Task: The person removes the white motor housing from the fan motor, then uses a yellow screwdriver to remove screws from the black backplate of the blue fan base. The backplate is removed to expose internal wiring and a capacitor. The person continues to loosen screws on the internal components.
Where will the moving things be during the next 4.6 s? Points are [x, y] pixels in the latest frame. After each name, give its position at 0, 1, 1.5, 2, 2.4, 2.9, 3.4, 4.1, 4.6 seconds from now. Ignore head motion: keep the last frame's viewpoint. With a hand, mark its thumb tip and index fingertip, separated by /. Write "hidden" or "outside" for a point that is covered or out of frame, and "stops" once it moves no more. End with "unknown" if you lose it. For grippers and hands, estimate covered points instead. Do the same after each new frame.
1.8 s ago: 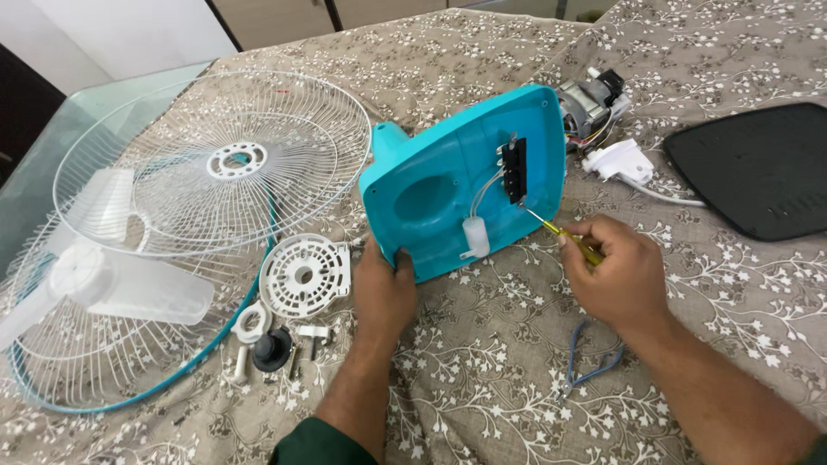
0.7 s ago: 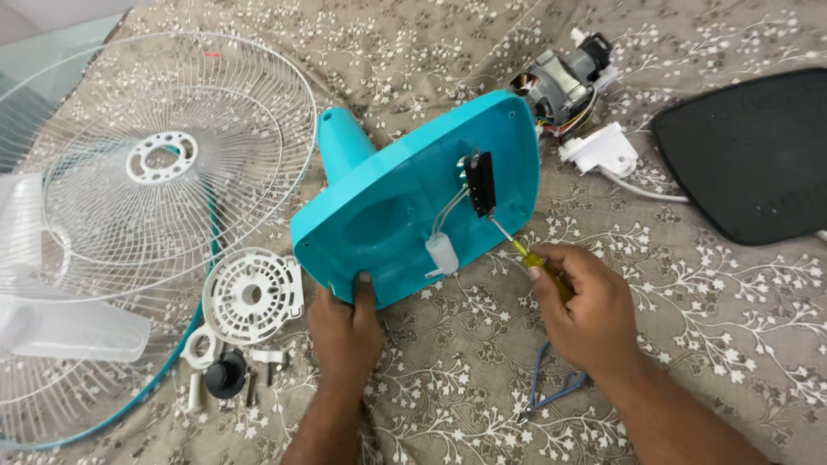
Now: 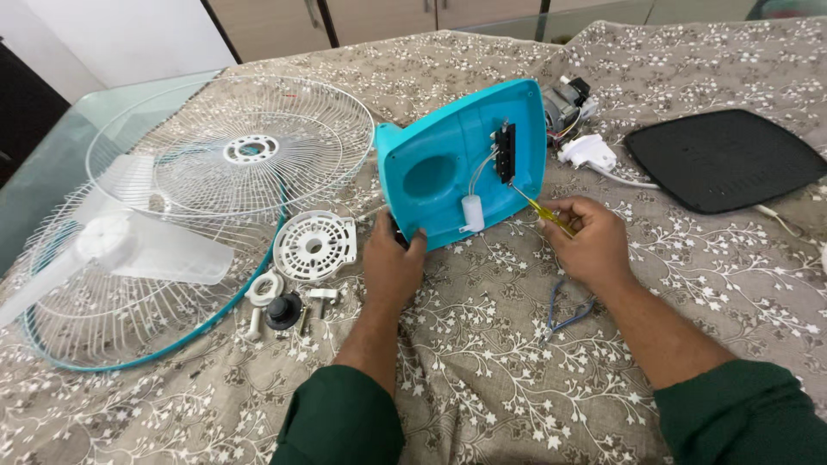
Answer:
left hand: [420, 231]/[399, 211] [405, 228]/[392, 189] [406, 227]/[385, 188] [407, 228]/[388, 186] [404, 231]/[380, 187] [407, 229]/[388, 185] [407, 228]/[390, 189] [406, 231]/[385, 182] [407, 231]/[385, 184]
right hand: [542, 225]/[547, 208] [548, 226]/[554, 214] [543, 219]/[552, 210] [552, 212]/[556, 212] [541, 213]/[552, 207] [540, 208]/[552, 200] [544, 205]/[559, 192] [543, 217]/[564, 195] [542, 217]/[568, 194]

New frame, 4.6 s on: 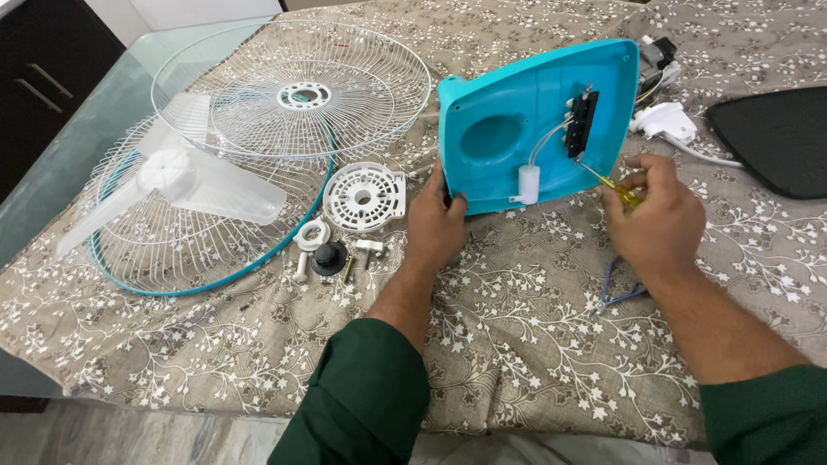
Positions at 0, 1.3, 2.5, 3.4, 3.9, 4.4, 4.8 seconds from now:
yellow screwdriver: [615, 189] [643, 196] [664, 219] stops
left hand: [458, 199]/[439, 149] [461, 195]/[444, 150] [467, 191]/[446, 174] stops
right hand: [604, 191]/[636, 167] [630, 205]/[638, 194] [573, 168]/[582, 167] stops

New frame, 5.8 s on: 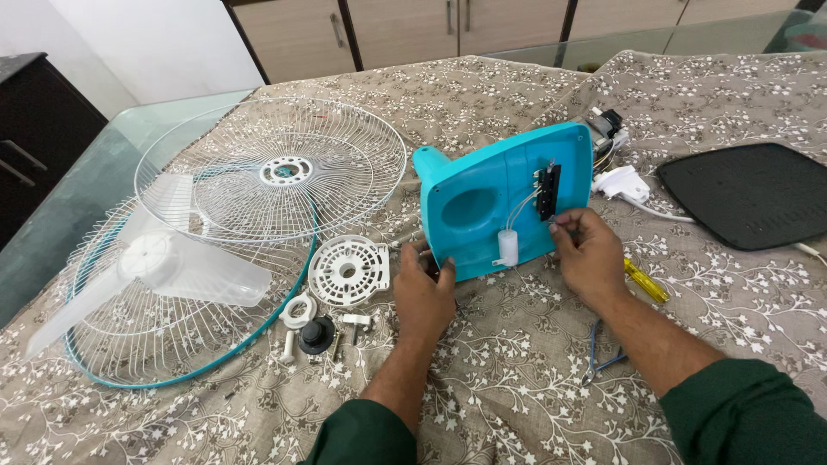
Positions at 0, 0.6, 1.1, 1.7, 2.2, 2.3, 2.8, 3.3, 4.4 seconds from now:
yellow screwdriver: [638, 275] [638, 275] [638, 275] [638, 275] [638, 275] [638, 275] [638, 275] [638, 275] [598, 211]
left hand: [449, 259]/[429, 246] [449, 260]/[429, 246] [450, 261]/[430, 246] [449, 260]/[432, 248] [450, 260]/[431, 246] [450, 261]/[432, 247] [448, 260]/[429, 246] [447, 259]/[428, 243] [443, 260]/[420, 230]
right hand: [551, 228]/[557, 225] [541, 230]/[552, 228] [548, 229]/[556, 232] [549, 231]/[558, 234] [549, 231]/[558, 234] [551, 230]/[558, 234] [557, 230]/[562, 228] [567, 232]/[575, 210] [606, 230]/[601, 205]

